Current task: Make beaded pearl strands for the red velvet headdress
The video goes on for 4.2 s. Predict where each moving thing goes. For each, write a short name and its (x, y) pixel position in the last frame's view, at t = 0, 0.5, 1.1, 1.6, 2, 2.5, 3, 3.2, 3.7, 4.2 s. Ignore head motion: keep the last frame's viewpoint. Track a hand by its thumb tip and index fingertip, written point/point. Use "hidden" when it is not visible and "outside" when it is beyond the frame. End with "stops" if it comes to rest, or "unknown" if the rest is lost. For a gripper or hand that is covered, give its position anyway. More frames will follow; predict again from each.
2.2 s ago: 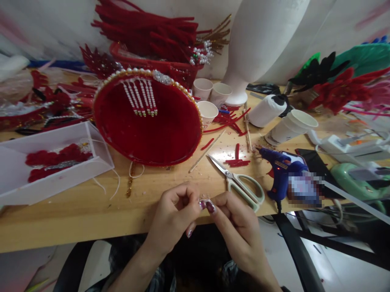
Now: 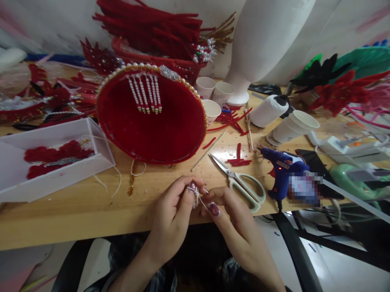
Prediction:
pearl strand on white thread: (196, 195) (196, 195) (196, 197) (192, 197) (191, 198) (190, 201) (189, 208) (190, 207) (191, 207) (190, 204)
left hand: (191, 185)/(204, 187) (190, 192)/(203, 187) (191, 198)/(206, 182) (186, 197)/(201, 183) (187, 195)/(201, 190) (187, 201)/(203, 190) (183, 209)/(204, 192) (189, 209)/(206, 190) (186, 218)/(205, 189) (183, 206)/(200, 181)
right hand: (209, 204)/(203, 204) (204, 192)/(201, 212) (207, 197)/(192, 191) (202, 200)/(188, 186) (202, 203)/(188, 193) (200, 207)/(186, 197) (202, 211)/(188, 201) (202, 209)/(187, 202) (201, 202)/(189, 201) (200, 200)/(191, 202)

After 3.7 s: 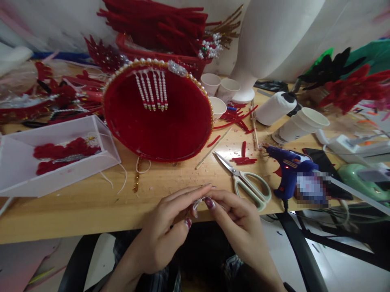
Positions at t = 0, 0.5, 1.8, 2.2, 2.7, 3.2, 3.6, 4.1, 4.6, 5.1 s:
pearl strand on white thread: (197, 205) (195, 202) (198, 200) (200, 199) (204, 200) (201, 205) (200, 205) (193, 207) (187, 207) (187, 206)
left hand: (191, 216)/(210, 187) (188, 204)/(205, 179) (194, 201)/(198, 169) (196, 202)/(201, 172) (207, 205)/(208, 177) (206, 215)/(210, 185) (205, 217)/(210, 187) (200, 219)/(202, 185) (195, 215)/(196, 184) (191, 215)/(194, 184)
right hand: (207, 200)/(194, 199) (206, 198)/(196, 200) (204, 197)/(198, 200) (206, 196)/(200, 199) (208, 196)/(201, 200) (210, 201)/(209, 209) (213, 200)/(215, 209) (215, 201)/(213, 211) (215, 198)/(213, 207) (222, 194)/(218, 202)

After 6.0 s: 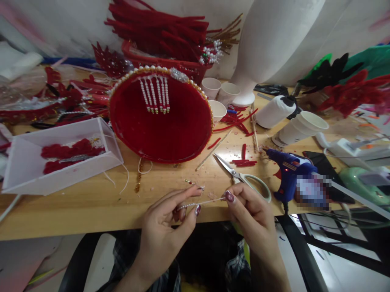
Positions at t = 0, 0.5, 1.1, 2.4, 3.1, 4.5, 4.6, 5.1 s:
pearl strand on white thread: (188, 206) (187, 207) (188, 201) (186, 191) (194, 191) (190, 198) (194, 203) (191, 201)
left hand: (195, 206)/(199, 188) (196, 204)/(201, 195) (188, 189)/(180, 174) (178, 174)/(165, 159) (189, 183)/(178, 165) (198, 199)/(191, 185) (200, 203)/(197, 191) (199, 197)/(192, 188)
right hand: (226, 193)/(224, 205) (224, 189)/(228, 211) (236, 181)/(235, 199) (195, 200)/(185, 191) (202, 196)/(188, 191) (203, 183)/(193, 204) (203, 182)/(197, 195) (227, 180)/(224, 187)

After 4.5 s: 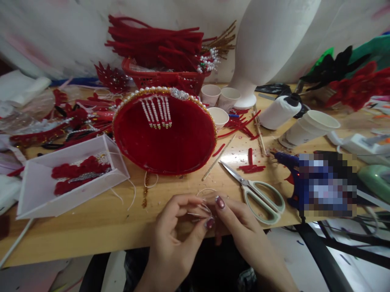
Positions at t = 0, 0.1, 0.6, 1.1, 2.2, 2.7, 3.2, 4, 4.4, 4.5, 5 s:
pearl strand on white thread: (199, 215) (203, 220) (201, 218) (194, 211) (203, 208) (215, 204) (221, 201) (229, 195) (230, 194) (232, 194) (235, 195)
left hand: (207, 214)/(199, 200) (209, 219)/(206, 207) (208, 213)/(200, 203) (200, 202)/(190, 191) (199, 206)/(205, 204) (206, 199)/(213, 186) (216, 202)/(221, 199) (223, 221)/(228, 230) (217, 223)/(226, 232) (213, 220)/(221, 227) (217, 201)/(215, 208)
right hand: (211, 198)/(203, 220) (212, 197)/(206, 210) (236, 194)/(234, 202) (256, 192)/(253, 203) (212, 206)/(201, 210) (213, 207)/(205, 213) (217, 203)/(211, 212) (225, 197)/(222, 196) (227, 200)/(223, 192) stops

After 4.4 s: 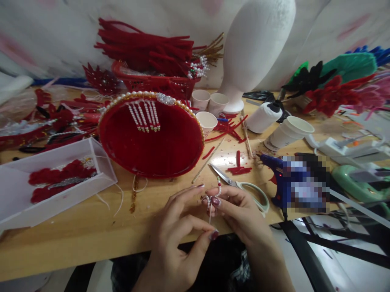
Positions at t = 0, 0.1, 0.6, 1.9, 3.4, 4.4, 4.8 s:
pearl strand on white thread: (216, 195) (219, 195) (221, 196) (201, 202) (217, 199) (221, 200) (226, 200)
left hand: (204, 224)/(212, 232) (201, 221)/(208, 228) (204, 202)/(203, 210) (187, 198)/(196, 218) (200, 201)/(205, 208) (218, 205)/(218, 226) (222, 209)/(229, 219)
right hand: (213, 201)/(210, 193) (214, 201)/(211, 194) (213, 201)/(212, 195) (204, 202)/(204, 197) (213, 203)/(218, 193) (217, 199)/(223, 190) (219, 200)/(226, 190)

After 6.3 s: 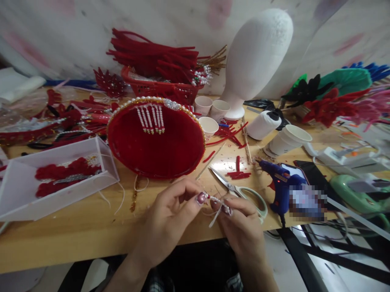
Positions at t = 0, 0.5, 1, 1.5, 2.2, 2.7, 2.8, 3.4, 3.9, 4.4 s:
pearl strand on white thread: (216, 201) (224, 210) (213, 205) (209, 203) (203, 206) (198, 202) stops
left hand: (204, 194)/(207, 206) (201, 199)/(211, 198) (194, 190)/(194, 213) (178, 188)/(182, 210) (199, 207)/(199, 217) (193, 206)/(195, 216) stops
right hand: (222, 207)/(230, 203) (223, 207)/(229, 204) (218, 207)/(221, 198) (215, 205)/(218, 198) (208, 202)/(208, 196) (206, 204)/(206, 198) (208, 206)/(206, 197) (204, 209)/(202, 209) (205, 208)/(203, 208) (206, 206)/(201, 205)

